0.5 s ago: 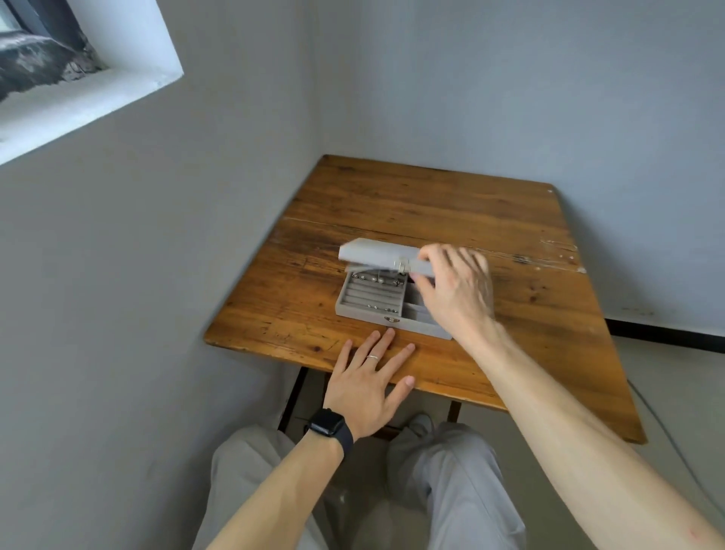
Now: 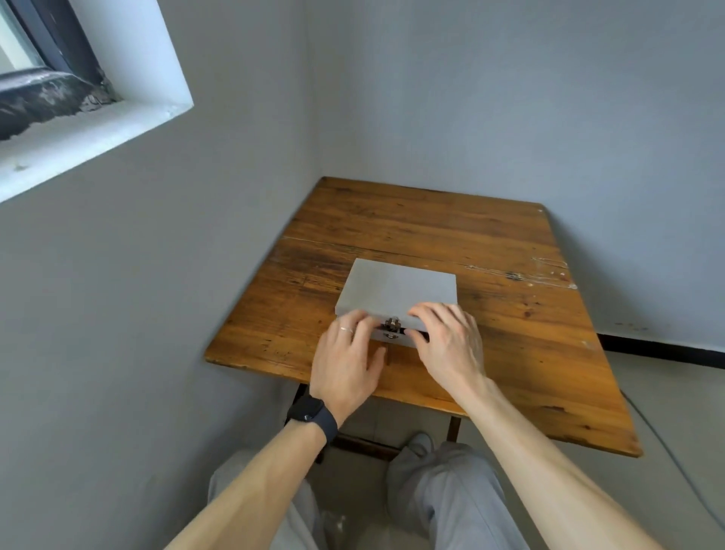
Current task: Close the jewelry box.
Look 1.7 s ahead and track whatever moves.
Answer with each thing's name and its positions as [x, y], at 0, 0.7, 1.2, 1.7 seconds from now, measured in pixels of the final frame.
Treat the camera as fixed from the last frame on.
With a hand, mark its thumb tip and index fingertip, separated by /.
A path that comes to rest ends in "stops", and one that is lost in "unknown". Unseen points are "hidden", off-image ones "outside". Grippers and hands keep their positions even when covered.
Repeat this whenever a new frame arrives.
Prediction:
left hand: [379, 351]/[375, 322] [365, 323]/[371, 294] [364, 326]/[370, 296] [350, 347]/[319, 314]
right hand: [412, 333]/[414, 314] [411, 338]/[404, 319] [399, 360]/[393, 329] [395, 360]/[393, 345]

